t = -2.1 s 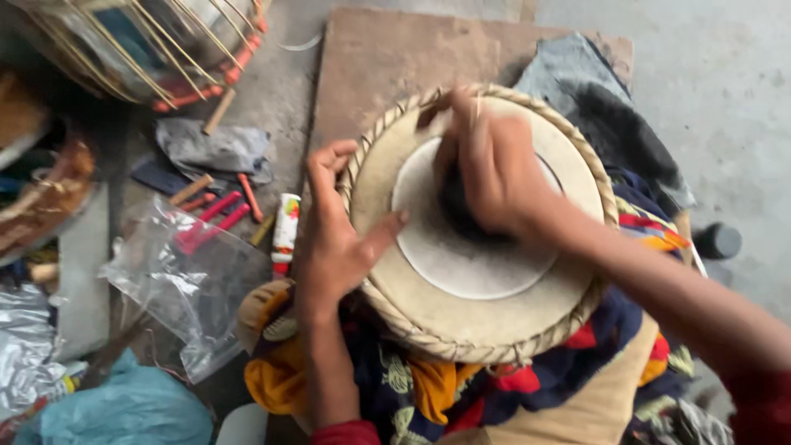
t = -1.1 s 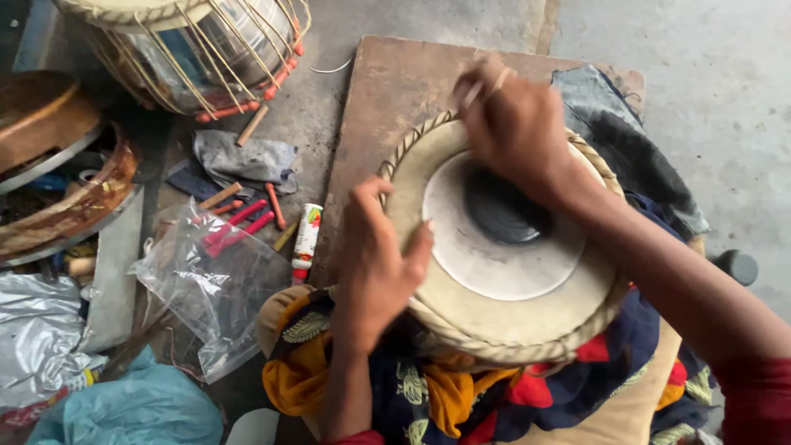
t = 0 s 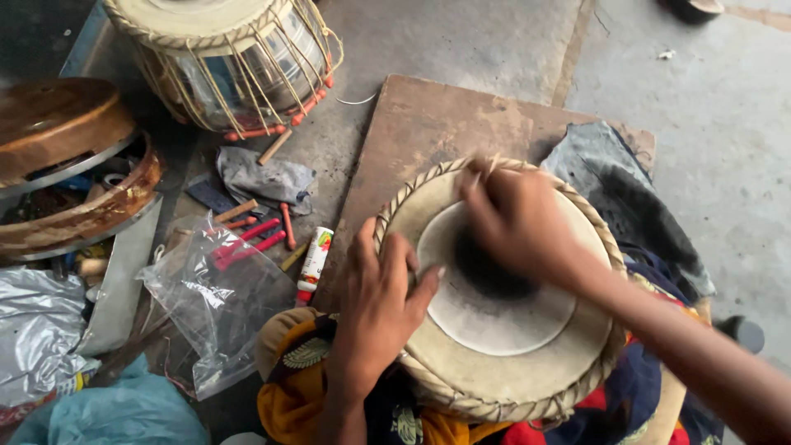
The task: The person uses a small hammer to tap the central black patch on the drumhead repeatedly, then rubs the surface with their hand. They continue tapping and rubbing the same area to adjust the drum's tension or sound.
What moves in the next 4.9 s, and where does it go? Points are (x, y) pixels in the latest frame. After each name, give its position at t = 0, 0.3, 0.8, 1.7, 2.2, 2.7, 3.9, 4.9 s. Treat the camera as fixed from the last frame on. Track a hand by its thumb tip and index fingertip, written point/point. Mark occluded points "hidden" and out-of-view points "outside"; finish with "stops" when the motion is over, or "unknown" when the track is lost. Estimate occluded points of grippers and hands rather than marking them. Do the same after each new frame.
smooth black polishing stone: (492, 208) (496, 154) (488, 163) (472, 179) hidden hidden hidden hidden
left hand: (438, 271)/(405, 258) (439, 270)/(409, 262) (431, 272)/(408, 261) (418, 277)/(435, 244) (416, 278)/(423, 241) (412, 283)/(424, 236) (414, 285)/(430, 248) (423, 265)/(442, 236)
right hand: (462, 188)/(467, 189) (468, 156)/(477, 151) (466, 193)/(473, 188) (439, 173)/(447, 148) (422, 214)/(427, 197) (415, 236)/(420, 194) (426, 214)/(443, 190) (440, 142)/(459, 121)

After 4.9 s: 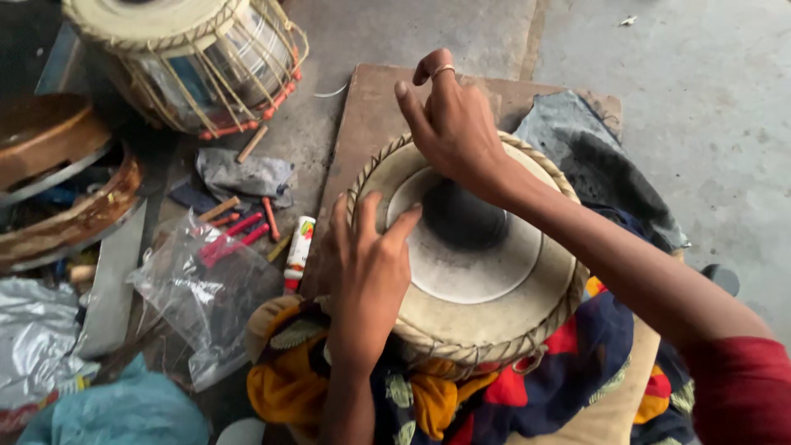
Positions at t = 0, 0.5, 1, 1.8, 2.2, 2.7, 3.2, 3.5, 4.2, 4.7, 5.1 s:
smooth black polishing stone: hidden (453, 184) (456, 140) (440, 215) (445, 181) (442, 196) (439, 210) (437, 219) (508, 178) (541, 158) hidden
left hand: (395, 239)/(411, 210) (407, 237)/(414, 209) (402, 235)/(413, 213) (405, 238)/(413, 209) (400, 236)/(413, 212) (394, 244)/(404, 213) (389, 232)/(399, 207) (387, 232)/(390, 197) (394, 236)/(382, 189) (481, 276)/(469, 181) (526, 239)/(503, 158)
right hand: (402, 119)/(419, 97) (413, 170)/(429, 154) (424, 135)/(436, 134) (403, 189)/(415, 154) (413, 172)/(425, 140) (407, 205)/(405, 172) (411, 176)/(412, 140) (417, 222)/(420, 180) (443, 159)/(438, 142) (552, 117)/(518, 134) (517, 147)/(497, 153)

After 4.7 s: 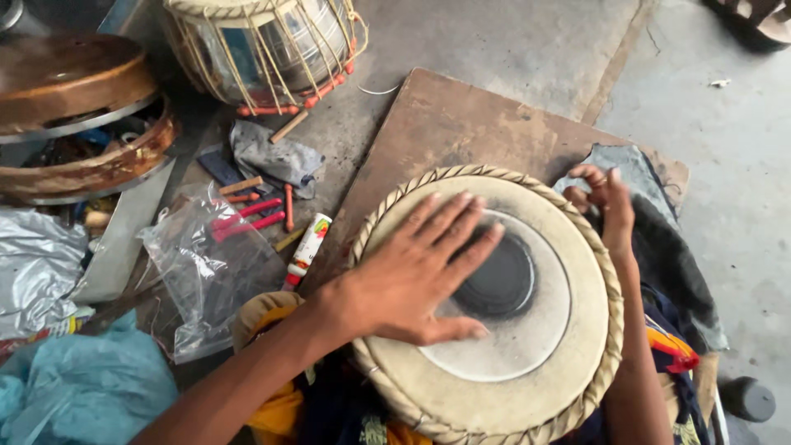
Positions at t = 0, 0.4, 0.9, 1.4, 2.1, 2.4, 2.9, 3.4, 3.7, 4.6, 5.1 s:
left hand: (495, 340)/(508, 233) (555, 310)/(551, 214) (539, 270)/(547, 190) (540, 255)/(534, 189) outside/(644, 382) (586, 324)/(617, 251) outside (597, 269)/(625, 189) (526, 272)/(546, 188) (581, 379)/(544, 274) (520, 381)/(498, 288)
right hand: (616, 175)/(573, 183) (568, 198)/(544, 198) (555, 203)/(547, 212) (547, 229)/(543, 223) (558, 232)/(551, 226) (564, 233)/(559, 219) (580, 238)/(567, 233) (573, 227)/(560, 227) (551, 238)/(550, 230) (569, 240)/(559, 226) (565, 244)/(558, 232)

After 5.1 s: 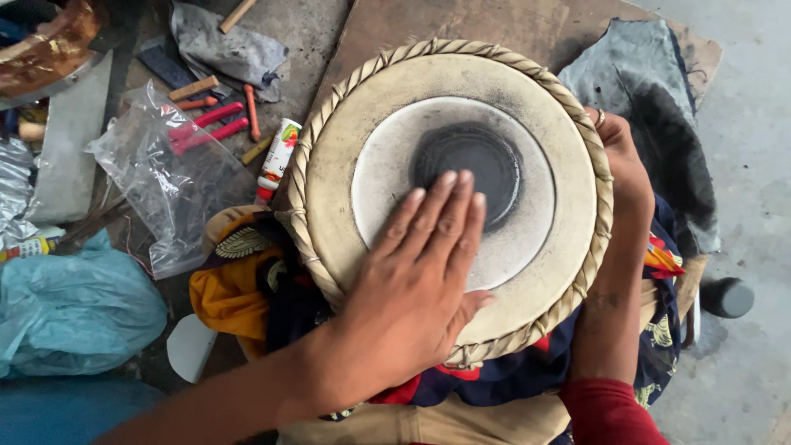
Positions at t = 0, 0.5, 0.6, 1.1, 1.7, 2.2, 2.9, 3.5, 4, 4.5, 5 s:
smooth black polishing stone: hidden hidden hidden hidden hidden (620, 166) (639, 239) (636, 219) (594, 219) (562, 146) (425, 193)
left hand: (497, 285)/(478, 187) (500, 297)/(456, 181) (512, 301)/(467, 183) (470, 239)/(452, 148) (426, 190)/(450, 159) (388, 161)/(342, 98) (379, 211)/(336, 182) (383, 201)/(339, 174) (387, 191)/(340, 164) (409, 169)/(338, 150) (352, 184)/(325, 142)
right hand: (563, 141)/(557, 128) (563, 143)/(557, 132) (566, 144)/(557, 128) (557, 143)/(550, 127) (556, 143)/(553, 128) (635, 115)/(644, 80) (660, 199)/(635, 171) (664, 184)/(619, 153) (643, 164)/(604, 128) (647, 108)/(545, 131) (414, 184)/(414, 141)

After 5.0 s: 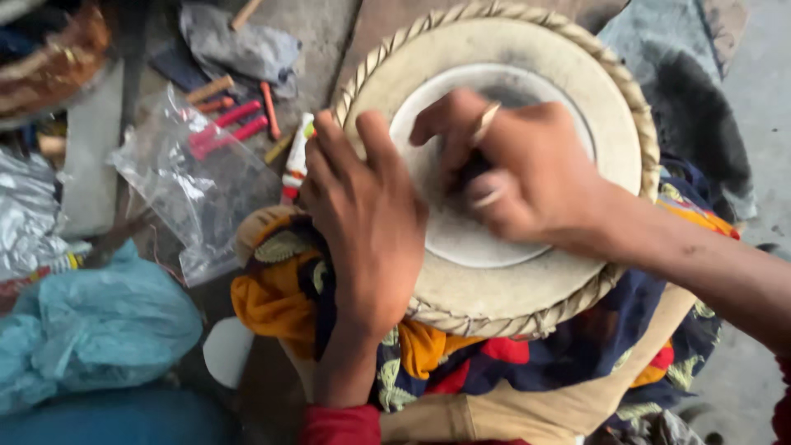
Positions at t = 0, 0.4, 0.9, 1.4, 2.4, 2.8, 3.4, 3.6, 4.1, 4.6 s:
smooth black polishing stone: (477, 171) (446, 160) hidden hidden (621, 14) (611, 27) (565, 48) (562, 53) (588, 65) (657, 133)
left hand: (390, 170)/(364, 128) (411, 164)/(365, 113) (385, 164)/(361, 128) (419, 166)/(359, 107) (416, 136)/(368, 112) (413, 141)/(361, 113) (425, 154)/(357, 64) (427, 152)/(361, 61) (425, 158)/(367, 66) (429, 158)/(387, 84)
right hand: (472, 160)/(457, 119) (397, 159)/(402, 80) (403, 103)/(420, 18) (421, 120)/(429, 77) outside outside outside/(548, 16) outside/(545, 24) (694, 2)/(627, 34) (759, 77)/(704, 64)

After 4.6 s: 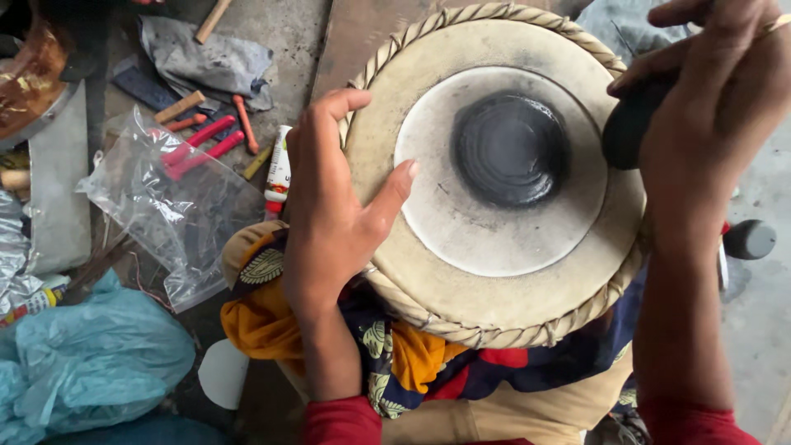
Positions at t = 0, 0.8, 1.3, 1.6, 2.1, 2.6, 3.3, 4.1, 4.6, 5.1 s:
smooth black polishing stone: (638, 126) (515, 146) (486, 153) (471, 156) (465, 148) (460, 139) (467, 67) hidden hidden hidden
left hand: (411, 168)/(360, 95) (406, 160)/(372, 119) (395, 162)/(374, 140) (391, 159)/(380, 133) (389, 162)/(381, 130) (386, 163)/(376, 132) (394, 166)/(379, 141) (386, 166)/(366, 134) (385, 159)/(342, 126) (390, 168)/(354, 138)
right hand: (735, 67)/(679, 55) (494, 140)/(489, 110) (483, 19)/(470, 10) (449, 194)/(447, 99) (439, 22)/outside (453, 96)/(463, 51) (438, 66)/(440, 6) (426, 126)/(426, 95) (417, 199)/(432, 175) (425, 2)/(414, 1)

